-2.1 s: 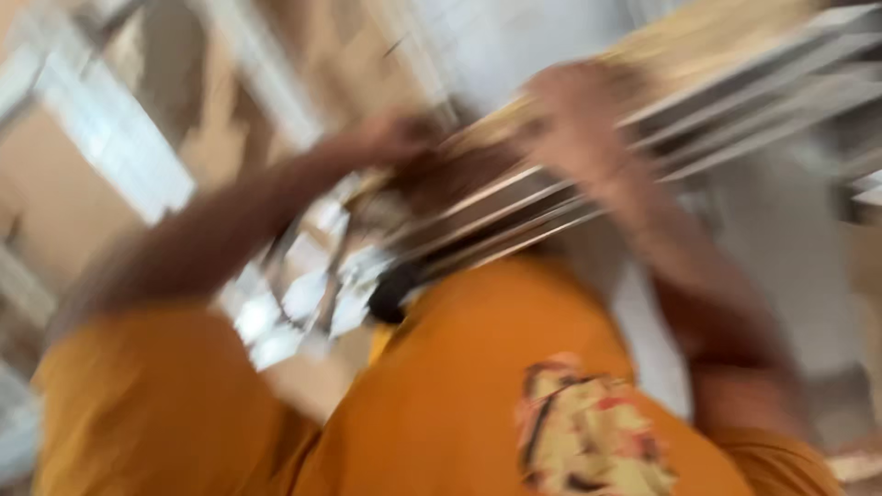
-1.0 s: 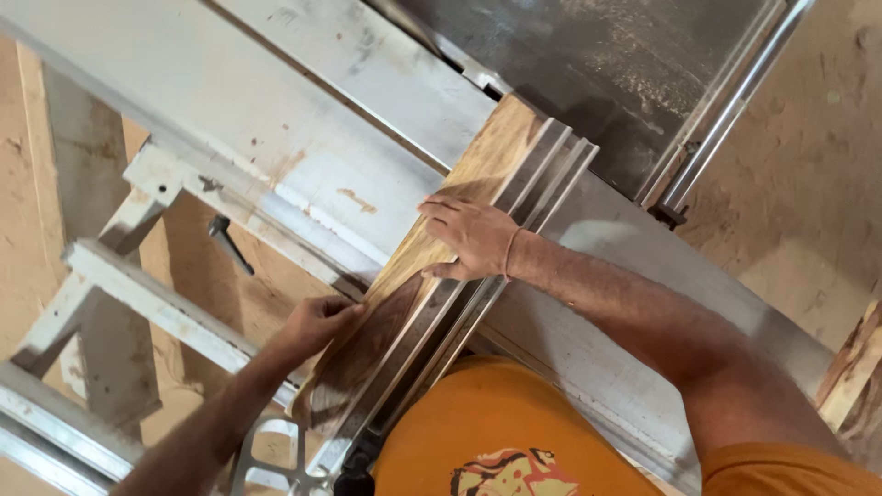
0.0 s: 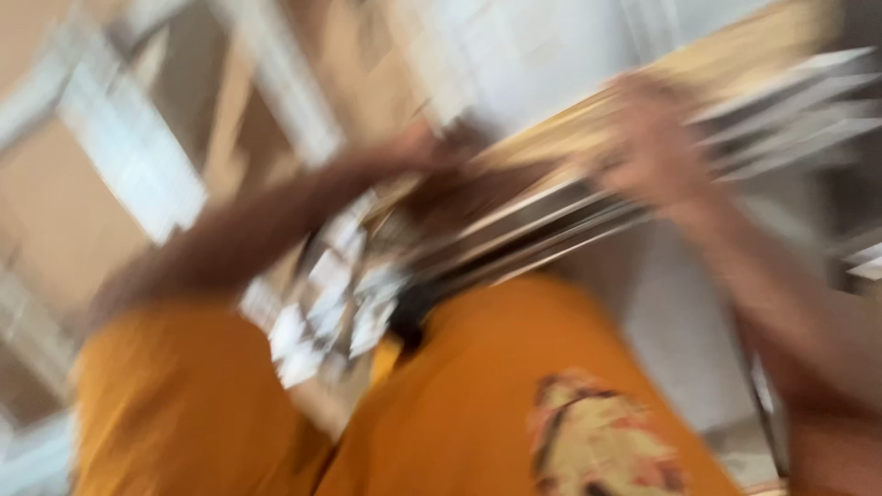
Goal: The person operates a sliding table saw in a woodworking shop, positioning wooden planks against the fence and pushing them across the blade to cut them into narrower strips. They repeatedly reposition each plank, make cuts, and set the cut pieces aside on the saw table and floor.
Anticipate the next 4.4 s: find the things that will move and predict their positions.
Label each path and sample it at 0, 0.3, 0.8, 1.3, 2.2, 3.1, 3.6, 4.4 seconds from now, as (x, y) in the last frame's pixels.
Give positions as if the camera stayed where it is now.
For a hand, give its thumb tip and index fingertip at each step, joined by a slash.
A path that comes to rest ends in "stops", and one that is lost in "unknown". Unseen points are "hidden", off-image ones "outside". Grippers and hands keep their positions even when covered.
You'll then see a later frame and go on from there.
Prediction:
dark brown plank with yellow streak: (579, 138) (534, 141) (537, 140) (538, 145) (541, 142) (560, 141) (589, 131) (531, 147)
sliding saw table with aluminium fence: (675, 165) (606, 182) (609, 186) (613, 190) (624, 182) (652, 172) (698, 155) (614, 183)
left hand: (476, 157)/(491, 140) (445, 167)/(436, 169) (437, 169)/(433, 171) (434, 175)/(428, 177) (439, 174)/(432, 178) (494, 151)/(475, 156) (492, 158)/(489, 148) (446, 162)/(438, 169)
right hand: (587, 159)/(620, 98) (548, 161)/(589, 140) (542, 162)/(584, 144) (542, 167)/(582, 145) (550, 162)/(588, 140) (626, 131)/(655, 129) (604, 153)/(625, 86) (548, 154)/(589, 136)

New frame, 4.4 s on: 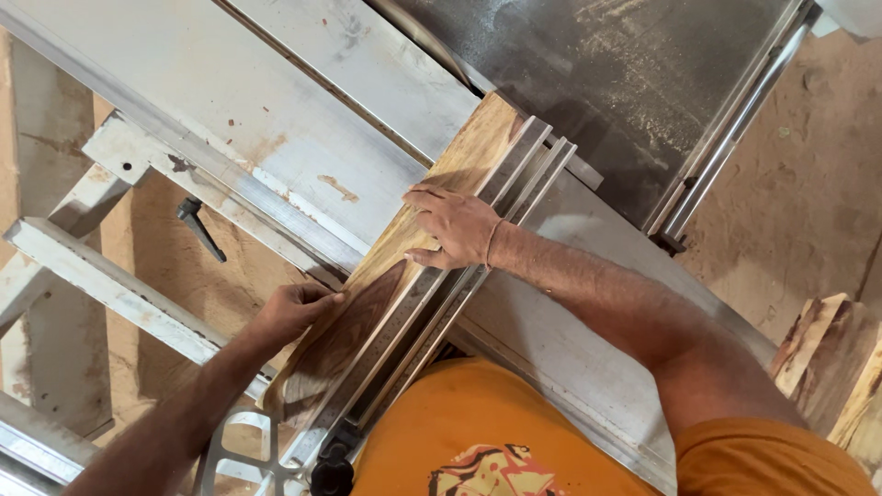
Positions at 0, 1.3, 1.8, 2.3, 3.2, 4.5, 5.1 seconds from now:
dark brown plank with yellow streak: (400, 255) (387, 259) (382, 247) (388, 241) (378, 228) (21, 249) (406, 163)
sliding saw table with aluminium fence: (475, 251) (466, 257) (462, 244) (467, 239) (457, 228) (452, 239) (452, 239)
left hand: (338, 298)/(337, 306) (320, 315)/(319, 317) (321, 297)/(320, 302) (328, 290)/(325, 296) (331, 264)/(322, 280) outside/(17, 128) (285, 254)/(278, 236)
right hand: (411, 256)/(436, 228) (394, 267)/(419, 239) (396, 250)/(420, 226) (402, 246)/(418, 215) (391, 228)/(407, 206) (232, 227)/(154, 115) (408, 200)/(340, 151)

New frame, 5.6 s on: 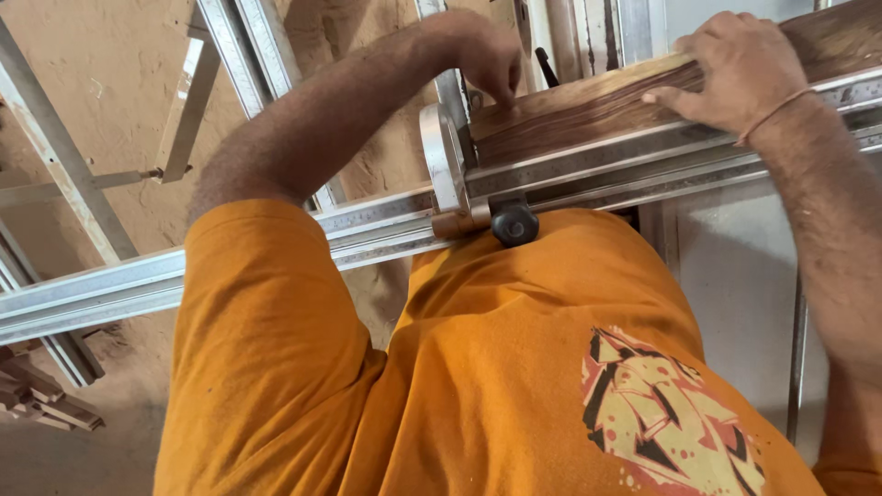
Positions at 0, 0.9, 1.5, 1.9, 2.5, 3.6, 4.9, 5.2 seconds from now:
dark brown plank with yellow streak: (696, 85) (653, 100) (658, 92) (666, 93) (667, 86) (663, 76) outside outside
sliding saw table with aluminium fence: (765, 138) (802, 141) (785, 148) (790, 149) (778, 144) (760, 134) (779, 165) (779, 165)
left hand: (514, 114)/(503, 101) (543, 106)/(523, 103) (530, 112)/(509, 106) (529, 113)/(510, 109) (529, 107)/(512, 100) (531, 99)/(509, 92) outside (600, 471)/(623, 469)
right hand: (653, 107)/(694, 51) (720, 96)/(786, 43) (722, 100)/(772, 94) (725, 100)/(770, 96) (731, 89)/(773, 88) (739, 77)/(781, 84) outside outside

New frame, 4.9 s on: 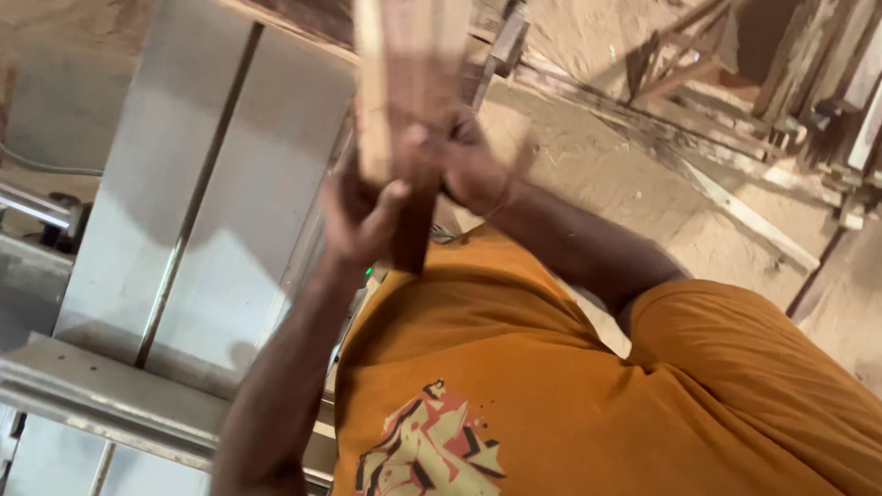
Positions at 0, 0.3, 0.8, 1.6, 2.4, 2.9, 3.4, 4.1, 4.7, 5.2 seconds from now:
dark brown plank with yellow streak: (411, 90) (586, 89) (563, 180) (547, 58) outside outside outside outside hidden hidden
pale plank with reddish edge: hidden hidden hidden hidden hidden outside outside (198, 117) outside (205, 431)
left hand: (402, 181)/(393, 137) (446, 177)/(425, 155) (339, 268)/(338, 267) (343, 283)/(344, 281) (352, 269)/(350, 267) (347, 264)/(347, 264) (348, 171)/(346, 167) (284, 280)/(254, 279) outside (326, 481)/(337, 479)
right hand: (413, 140)/(413, 150) (596, 68)/(592, 64) (549, 197)/(553, 195) (535, 58)/(541, 74) outside outside (493, 22)/(436, 52) (261, 98)/(251, 110) (134, 475)/(154, 464) (236, 457)/(201, 465)

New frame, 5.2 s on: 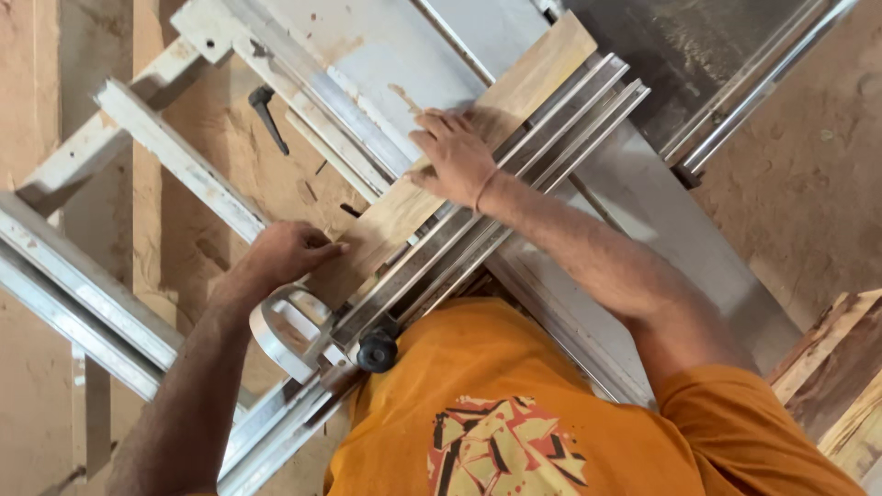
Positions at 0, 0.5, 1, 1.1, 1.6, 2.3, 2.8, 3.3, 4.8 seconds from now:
pale plank with reddish edge: (448, 163) (465, 180) (469, 176) (453, 190) (466, 182) (464, 173) (459, 180) (441, 188) (446, 189)
sliding saw table with aluminium fence: (531, 172) (531, 172) (531, 172) (531, 172) (531, 172) (531, 172) (531, 172) (522, 188) (523, 192)
curved metal flip stop: (292, 331) (299, 349) (290, 353) (292, 357) (292, 358) (295, 369) (279, 334) stops
left hand: (337, 248)/(322, 246) (254, 270)/(284, 307) (267, 299)/(283, 323) (257, 324)/(274, 347) (260, 323)/(279, 336) (273, 292)/(288, 320) (315, 237)/(317, 243) (371, 237)/(357, 263) (381, 281)/(352, 273)
right hand: (409, 179)/(415, 140) (440, 182)/(446, 159) (438, 187)/(447, 158) (428, 193)/(441, 162) (431, 196)/(441, 168) (453, 181)/(456, 159) (440, 193)/(442, 144) (463, 192)/(480, 134) (462, 196)/(489, 168)

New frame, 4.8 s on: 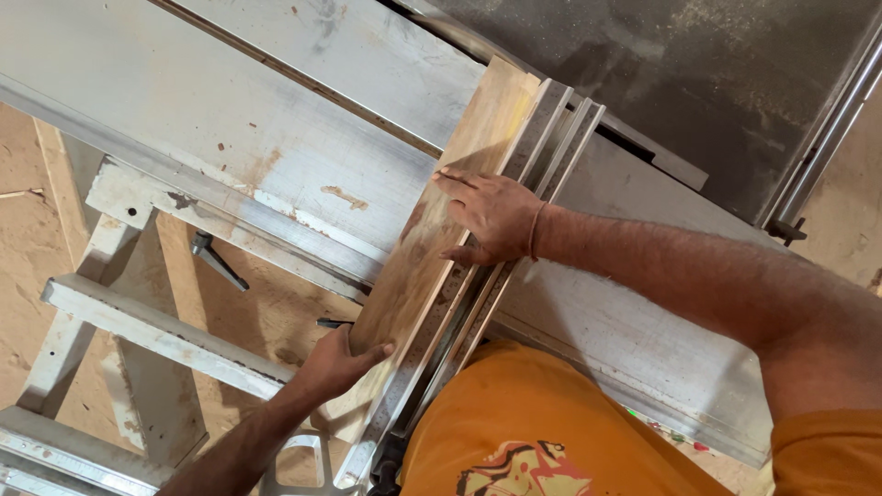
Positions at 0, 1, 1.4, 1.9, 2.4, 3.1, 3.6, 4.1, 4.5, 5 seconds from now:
pale plank with reddish edge: (430, 241) (421, 237) (420, 230) (390, 155) (256, 244) (438, 201) (443, 207) (429, 236) stops
sliding saw table with aluminium fence: (507, 231) (503, 224) (501, 207) (499, 222) stops
left hand: (393, 352)/(366, 343) (391, 335)/(369, 330) (381, 309)/(370, 312) (362, 221)/(375, 206) outside/(52, 331) (357, 326)/(342, 322) (361, 325)/(342, 318) (378, 306)/(374, 294) (377, 310)/(365, 305) (372, 315)/(373, 303)
right hand: (444, 259)/(466, 209) (446, 236)/(470, 196) (442, 219)/(469, 188) (471, 171)/(390, 81) (333, 231)/(251, 182) (436, 200)/(425, 147) (435, 215)/(425, 174) (447, 227)/(441, 173) (469, 224)/(480, 178) (464, 217)/(463, 159)

